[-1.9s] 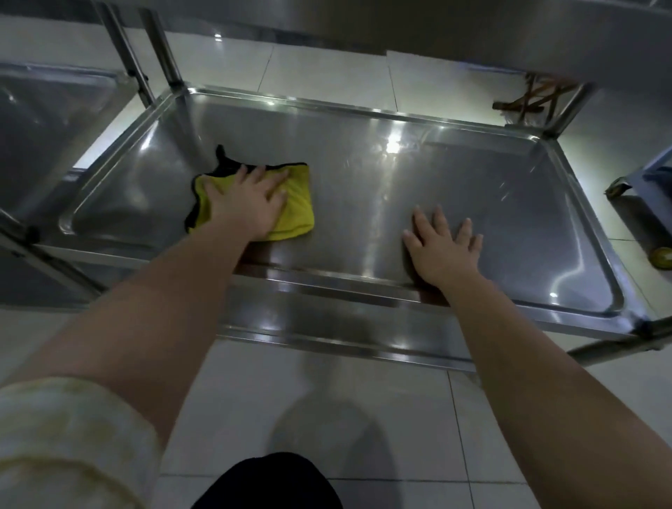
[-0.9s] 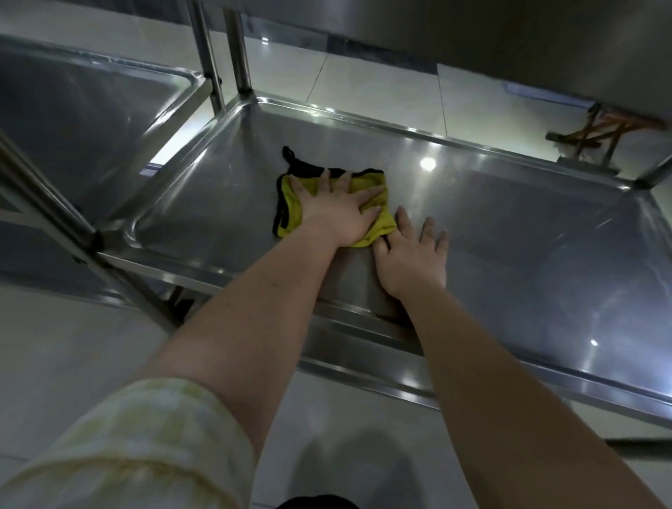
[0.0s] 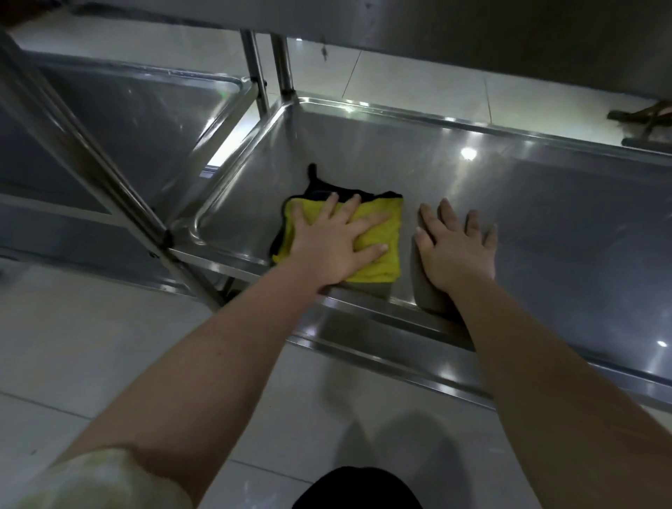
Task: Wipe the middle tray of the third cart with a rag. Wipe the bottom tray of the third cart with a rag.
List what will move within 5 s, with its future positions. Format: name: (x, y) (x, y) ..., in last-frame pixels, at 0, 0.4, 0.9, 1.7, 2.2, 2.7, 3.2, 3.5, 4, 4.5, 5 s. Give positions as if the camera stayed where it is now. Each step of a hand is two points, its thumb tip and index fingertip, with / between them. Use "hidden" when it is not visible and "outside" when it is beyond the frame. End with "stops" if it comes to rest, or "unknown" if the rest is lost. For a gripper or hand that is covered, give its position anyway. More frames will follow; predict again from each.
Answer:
yellow rag with black trim: (341, 234) (295, 234) (368, 251) (266, 222) (491, 282) (499, 285) (618, 359) (595, 487) (606, 404) (560, 398) (567, 351)
left hand: (383, 245)/(384, 210) (350, 239)/(340, 205) (427, 261)/(416, 221) (309, 232)/(298, 196) (561, 313)/(554, 268) (480, 340)/(477, 314) (586, 291)/(580, 274) (592, 486)/(575, 444) (584, 375)/(578, 359) (516, 364)/(521, 341) (504, 354)/(505, 331)
right hand: (420, 228)/(427, 202) (417, 227)/(425, 203) (532, 296)/(539, 261) (542, 291)/(547, 258) (574, 289)/(571, 259) (550, 345)/(541, 327) outside (636, 498)/(651, 486) (655, 409)/(655, 393) (563, 400)/(565, 373) (540, 342)/(552, 320)

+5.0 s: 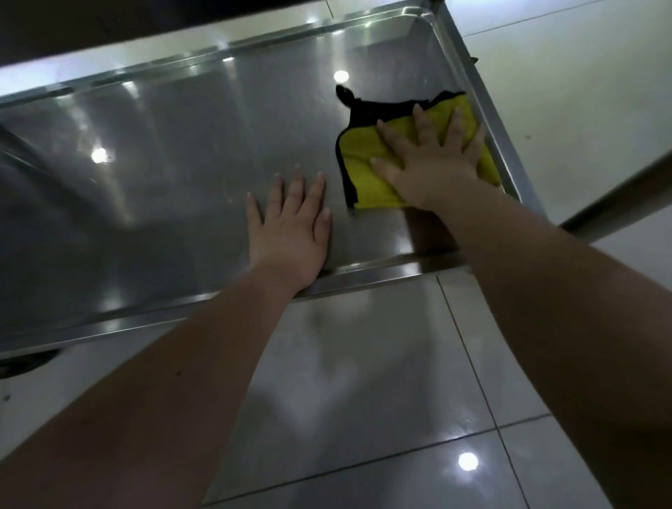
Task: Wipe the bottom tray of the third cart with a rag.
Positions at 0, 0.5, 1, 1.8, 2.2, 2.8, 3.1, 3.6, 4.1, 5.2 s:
yellow rag with black trim: (418, 154) (432, 185) (419, 116) (435, 164) (372, 214) (452, 183) (333, 222) (332, 154) (477, 206) (285, 217)
left hand: (323, 207)/(317, 171) (323, 199)/(318, 161) (322, 208)/(319, 172) (310, 209)/(275, 177) (278, 216)/(279, 179) (275, 218)/(273, 180) (261, 221)/(259, 177) (264, 212)/(253, 176) (270, 211)/(259, 174) (333, 223)/(331, 181)
right hand: (373, 160)/(384, 119) (390, 199)/(403, 155) (376, 119)/(393, 86) (396, 171)/(411, 131) (329, 234)/(340, 189) (394, 181)/(416, 140) (282, 231)/(283, 187) (282, 160)/(297, 125) (428, 198)/(446, 160) (372, 209)/(372, 184)

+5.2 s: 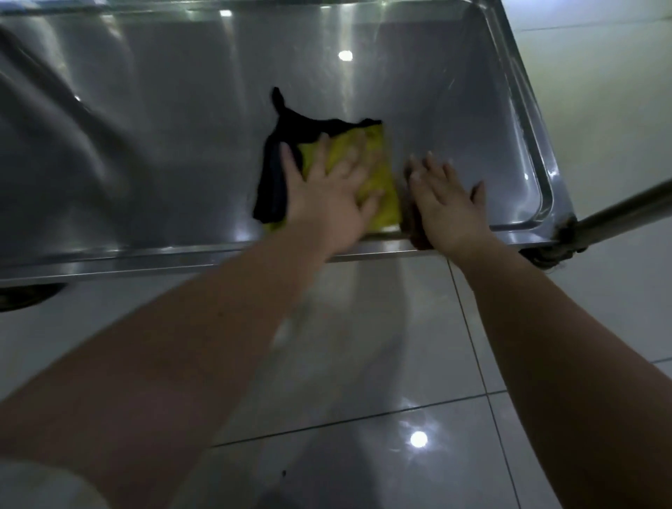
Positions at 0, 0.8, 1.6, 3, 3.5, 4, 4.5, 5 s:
yellow rag with black trim: (328, 176) (232, 208) (105, 133) (270, 194) (179, 198) (75, 203) (119, 173) outside
left hand: (376, 189)/(376, 147) (289, 222)/(294, 180) (158, 139)/(155, 107) (332, 216)/(332, 172) (233, 212)/(236, 169) (126, 209)/(123, 166) (179, 173)/(182, 138) (46, 151)/(45, 121)
right hand: (415, 180)/(414, 157) (331, 176)/(334, 141) (333, 172)/(336, 138) (342, 169)/(341, 137) (320, 168)/(322, 135) (196, 181)/(201, 143) (196, 187)/(204, 152) (201, 187)/(201, 151)

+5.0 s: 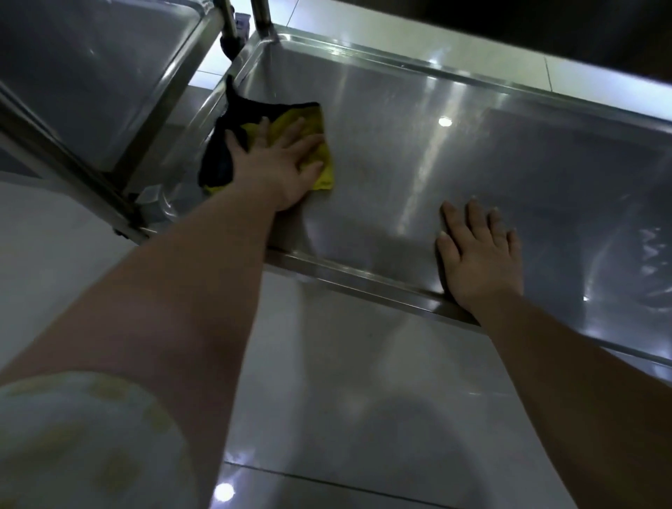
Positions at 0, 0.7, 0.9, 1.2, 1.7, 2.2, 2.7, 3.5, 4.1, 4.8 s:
yellow rag with black trim: (269, 147) (300, 219) (359, 231) (365, 230) (362, 224) (460, 233) (480, 230) (504, 228) (524, 231) (489, 252)
left hand: (322, 162)/(322, 136) (360, 246)/(365, 204) (424, 270)/(426, 225) (374, 238)/(379, 195) (373, 227)/(360, 181) (466, 221)/(456, 182) (485, 221)/(480, 186) (403, 204)/(400, 173) (404, 206)/(401, 172) (368, 233)/(363, 196)
right hand: (443, 234)/(448, 202) (443, 240)/(449, 208) (446, 239)/(450, 207) (415, 209)/(421, 175) (374, 213)/(370, 186) (475, 224)/(470, 195) (497, 223)/(492, 194) (543, 212)/(557, 189) (491, 220)/(491, 187) (429, 251)/(435, 206)

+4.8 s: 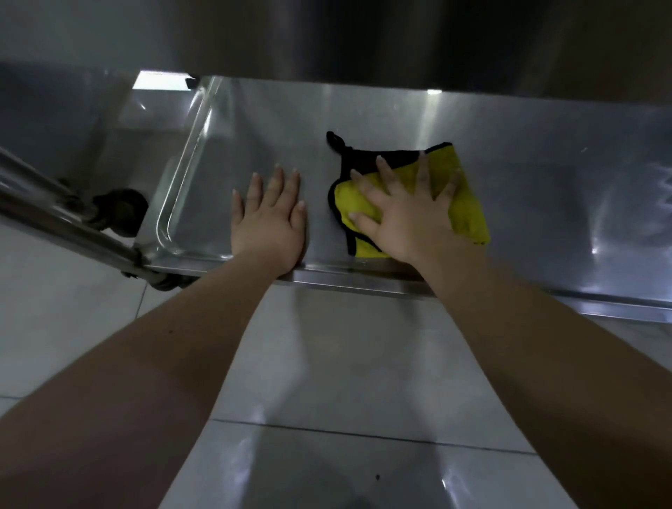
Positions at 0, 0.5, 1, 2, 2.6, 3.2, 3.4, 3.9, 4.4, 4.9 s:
yellow rag with black trim: (410, 202) (362, 206) (368, 209) (463, 237) (552, 246) outside (646, 273) (565, 271) (557, 264) (551, 280)
left hand: (297, 200)/(291, 167) (265, 202)/(261, 169) (265, 199)/(260, 165) (284, 210)/(262, 171) (463, 224)/(472, 186) (478, 227)/(475, 190) (474, 225)/(472, 190) (552, 275)/(540, 248) (531, 318)/(523, 291) (495, 265)/(497, 247)
right hand: (351, 208)/(356, 165) (309, 211)/(312, 174) (317, 217)/(317, 177) (422, 236)/(425, 196) (507, 239)/(524, 198) (663, 256)/outside (599, 258)/(615, 219) (595, 320)/(598, 289) (621, 323)/(604, 300) (631, 287)/(626, 254)

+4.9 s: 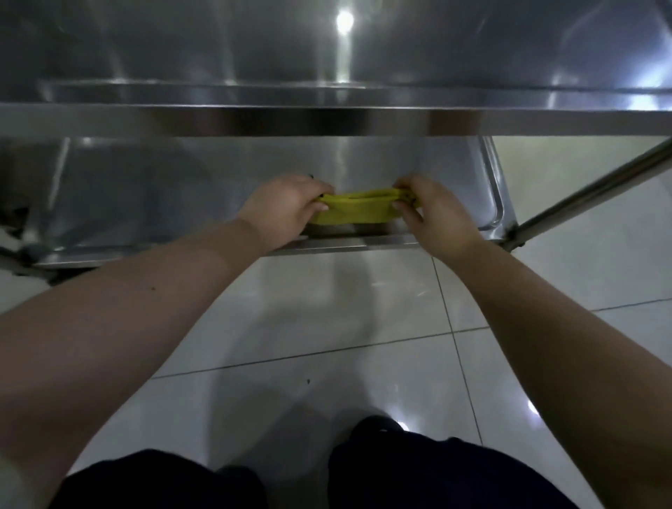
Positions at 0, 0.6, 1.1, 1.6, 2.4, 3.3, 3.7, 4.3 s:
yellow rag with black trim: (359, 207) (77, 247) hidden hidden hidden hidden hidden hidden
left hand: (322, 202)/(329, 193) (1, 250)/(6, 237) unknown
right hand: (398, 202)/(396, 186) (113, 216)/(122, 209) unknown

